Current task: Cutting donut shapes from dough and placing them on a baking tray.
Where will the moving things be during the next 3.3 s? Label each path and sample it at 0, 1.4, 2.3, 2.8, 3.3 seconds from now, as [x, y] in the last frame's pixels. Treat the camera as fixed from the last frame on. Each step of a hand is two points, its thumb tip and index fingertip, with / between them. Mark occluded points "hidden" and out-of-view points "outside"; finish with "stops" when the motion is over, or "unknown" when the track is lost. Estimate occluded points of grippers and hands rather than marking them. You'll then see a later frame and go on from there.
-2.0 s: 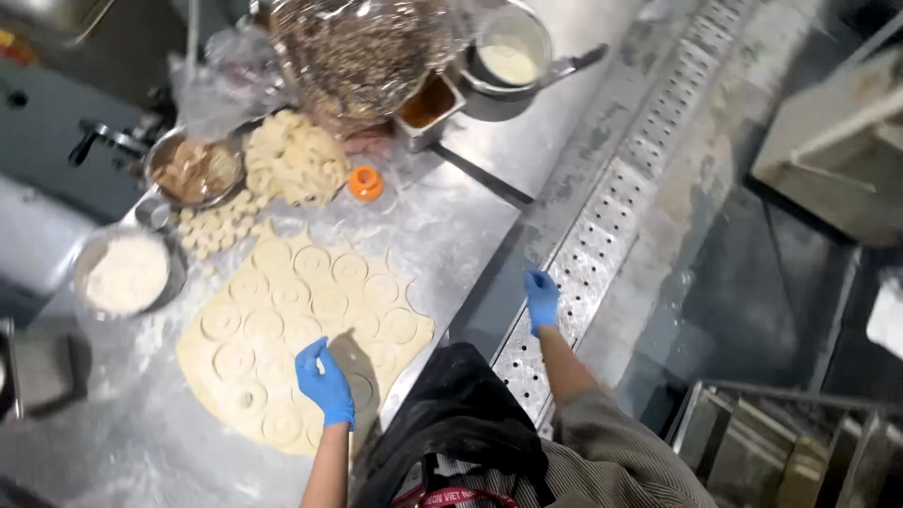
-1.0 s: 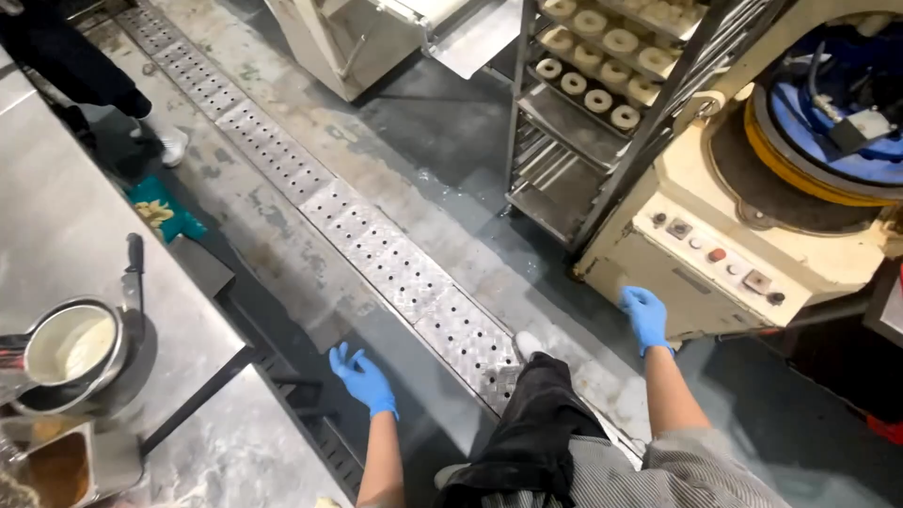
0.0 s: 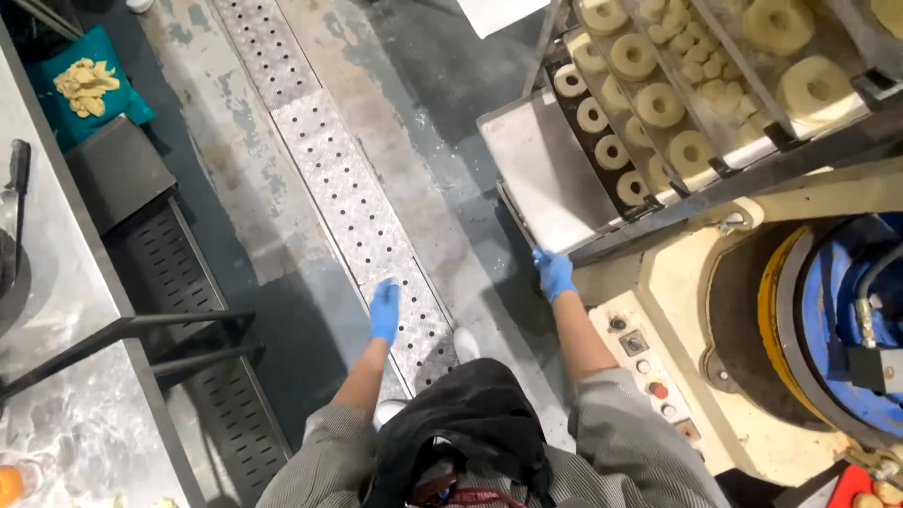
metal baking tray: [571, 158] outside outside [194, 498] [194, 498]
left hand: [396, 286]/[391, 278] outside outside outside outside
right hand: [546, 247]/[543, 241] [399, 418]/[392, 414] [241, 456]/[246, 457] outside outside

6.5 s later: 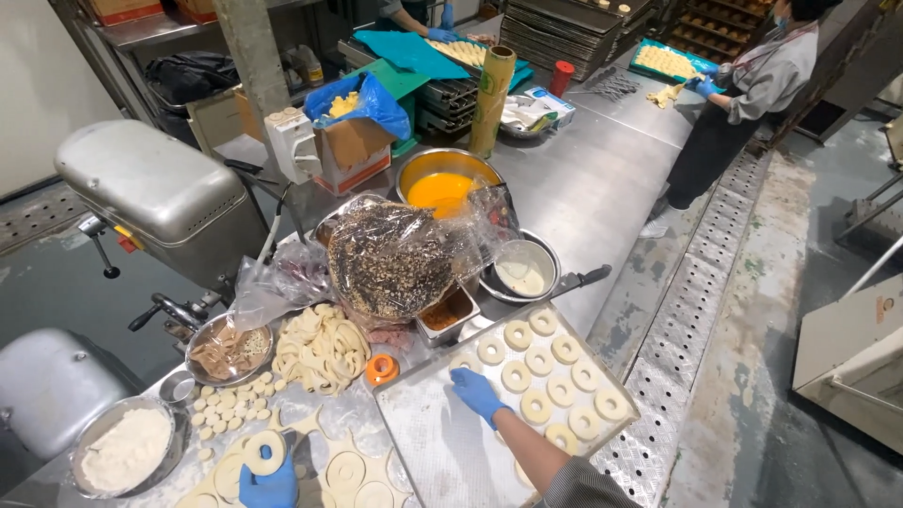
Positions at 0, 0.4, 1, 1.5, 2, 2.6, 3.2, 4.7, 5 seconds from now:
raw dough ring: [464, 365] [465, 368] [423, 376] stops
raw dough ring: [264, 452] [309, 427] [405, 405] [405, 405] [386, 393] stops
raw dough ring: [311, 503] [311, 503] [311, 503] [311, 503] [311, 503] [311, 503] [322, 484] [439, 440] [438, 441]
raw dough ring: hidden hidden hidden hidden hidden outside [284, 502] outside [254, 507]
left hand: [244, 477]/[259, 450] [288, 436]/[304, 416] [374, 410]/[374, 399] [320, 461]/[324, 447] [304, 474]/[309, 461] [262, 496]/[266, 489] [288, 493]/[288, 488] outside/[240, 491] outside/[247, 488]
right hand: [453, 385]/[451, 371] [449, 390]/[453, 378] [423, 401]/[418, 391] [424, 414]/[431, 404] [419, 412]/[427, 401] [323, 456]/[314, 444] [334, 485]/[323, 471] [442, 436]/[439, 429] [440, 436]/[438, 429]

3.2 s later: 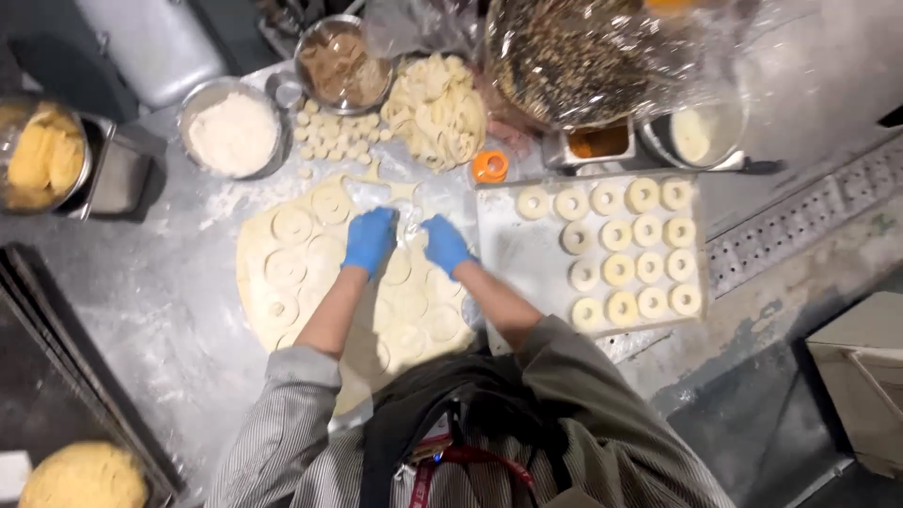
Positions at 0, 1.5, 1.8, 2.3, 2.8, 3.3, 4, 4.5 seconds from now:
raw dough ring: [423, 243] [532, 261] [531, 261] [530, 260] [531, 257] [532, 250] [524, 269] [512, 266]
raw dough ring: [388, 240] [355, 231] [361, 229] [365, 225] [365, 225] [367, 217] [521, 230] [509, 226]
left hand: [391, 232]/[392, 227] [330, 222]/[351, 207] [339, 221]/[356, 206] [344, 216]/[359, 204] [345, 214]/[362, 202] [346, 208]/[360, 197] [512, 241]/[517, 234] [495, 232]/[498, 214]
right hand: [426, 243]/[421, 226] [532, 255]/[532, 247] [531, 255]/[531, 246] [530, 253]/[529, 246] [531, 252]/[531, 245] [530, 247]/[529, 239] [521, 260]/[525, 247] [512, 266]/[521, 252]

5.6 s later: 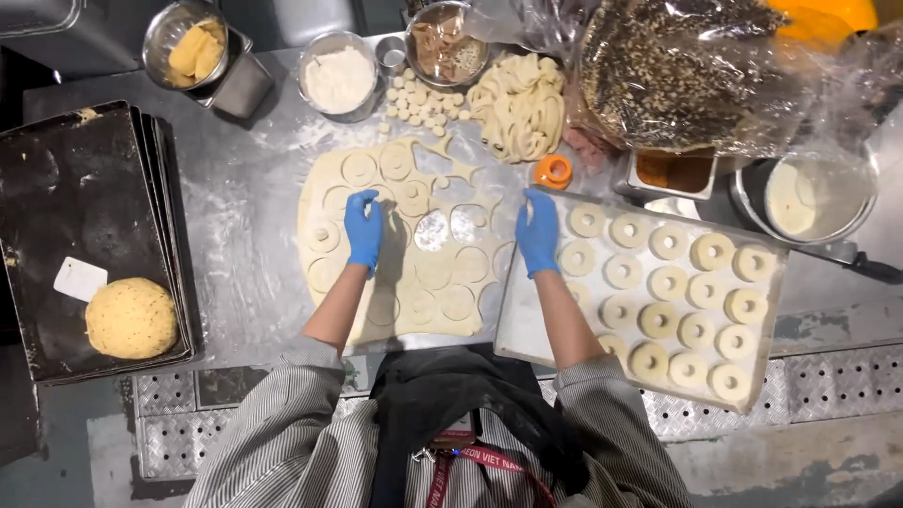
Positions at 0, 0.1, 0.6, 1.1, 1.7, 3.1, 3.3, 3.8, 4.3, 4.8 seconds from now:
raw dough ring: [360, 168] [360, 168] [360, 173] [361, 179] [378, 187] [436, 226] [445, 238] [529, 289] [634, 358] [624, 326]
left hand: [377, 203]/[375, 194] [364, 183]/[361, 173] [339, 156]/[334, 157] [372, 175]/[359, 178] [369, 174]/[383, 172] [428, 208]/[441, 203] [443, 210]/[455, 212] [510, 261]/[526, 258] [559, 280]/[564, 275] [429, 197]/[433, 190]
right hand: [524, 209]/[528, 193] [484, 200]/[483, 185] [413, 154]/[417, 132] [414, 143]/[413, 132] [408, 193]/[402, 196] [448, 220]/[458, 211] [438, 241]/[452, 232] [527, 281]/[534, 264] [612, 346]/[623, 338] [600, 305]/[615, 294]

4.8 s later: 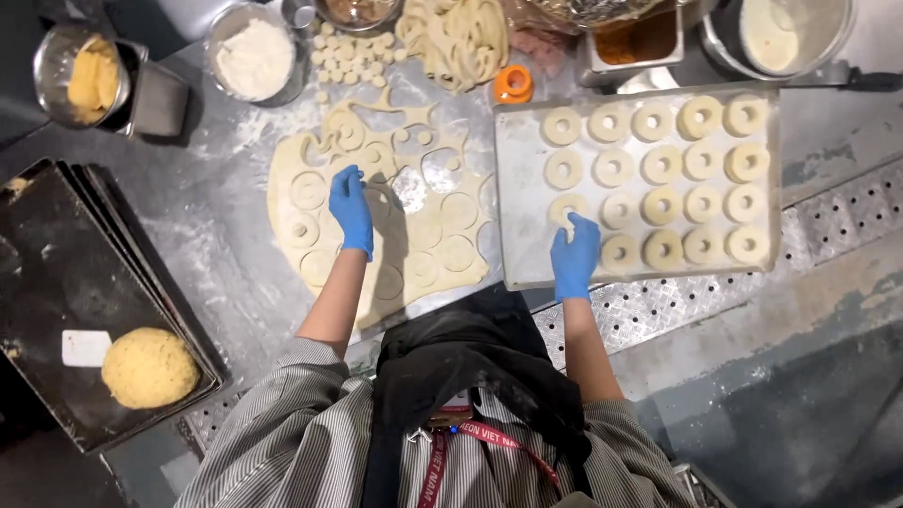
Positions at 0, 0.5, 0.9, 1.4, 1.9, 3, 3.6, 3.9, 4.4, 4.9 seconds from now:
raw dough ring: [459, 212] [459, 212] [459, 212] [457, 206] [437, 212] [505, 135] [514, 126] stops
raw dough ring: [423, 229] [423, 229] [423, 229] [412, 226] [375, 207] [367, 210] [515, 176] [509, 176] [522, 167] [522, 167]
left hand: [356, 175]/[358, 166] [434, 183]/[438, 172] [425, 171]/[424, 160] [416, 232]/[420, 217] [359, 202]/[378, 194] [346, 201]/[364, 192] [461, 171]/[468, 159] [386, 194]/[391, 184] [416, 243]/[416, 240] [416, 224]/[418, 215]
right hand: [560, 229]/[572, 214] [478, 183]/[493, 153] [478, 170]/[473, 162] [458, 209]/[453, 196] [434, 214]/[430, 206] [503, 149]/[524, 115] [509, 176]/[509, 165] [507, 185]/[522, 165] [460, 230]/[452, 216] [459, 255]/[458, 248]

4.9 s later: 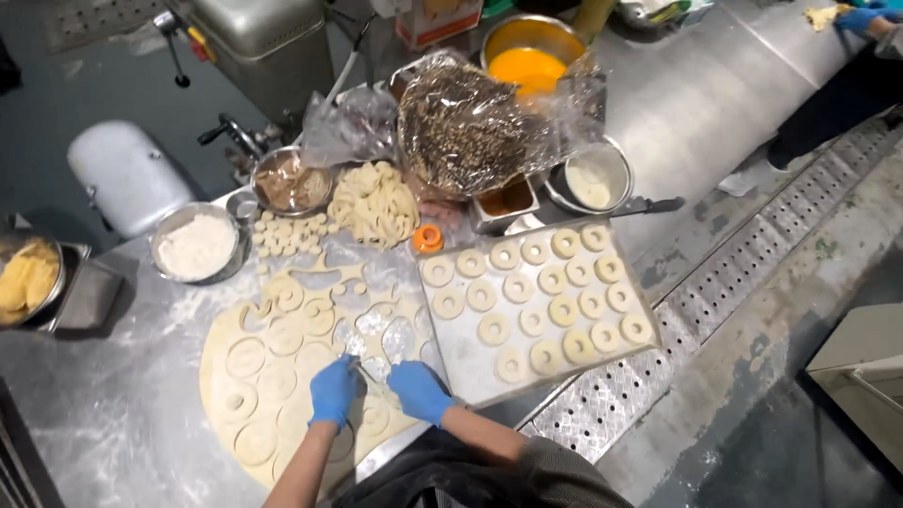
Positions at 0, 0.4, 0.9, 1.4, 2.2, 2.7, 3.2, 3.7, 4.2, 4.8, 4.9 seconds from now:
rolled dough sheet: [310, 381] [310, 381] [310, 381] [310, 381] [296, 360] [289, 351] [281, 353] stops
raw dough ring: [390, 379] [396, 380] [390, 376] [445, 341] [426, 333] stops
raw dough ring: [362, 409] [368, 415] [376, 423] [359, 414] [299, 419] [287, 411] [273, 361] [272, 356] [294, 385] [307, 363] [309, 365]
left hand: [356, 370]/[356, 362] [371, 408]/[370, 394] [375, 433]/[380, 417] [365, 428]/[365, 426] [316, 418]/[330, 410] [300, 404]/[314, 399] [279, 357]/[303, 349] [287, 358]/[293, 344] [313, 393]/[325, 374] [308, 357]/[324, 350] [312, 363]/[326, 357]
right hand: [402, 391]/[399, 384] [396, 368]/[386, 365] [388, 381]/[374, 368] [447, 333]/[450, 320] [358, 404]/[345, 397] [329, 426]/[327, 404] [327, 392]/[331, 373] [319, 368]/[316, 356] [339, 341]/[335, 314] [318, 369]/[325, 352] [313, 382]/[318, 365]

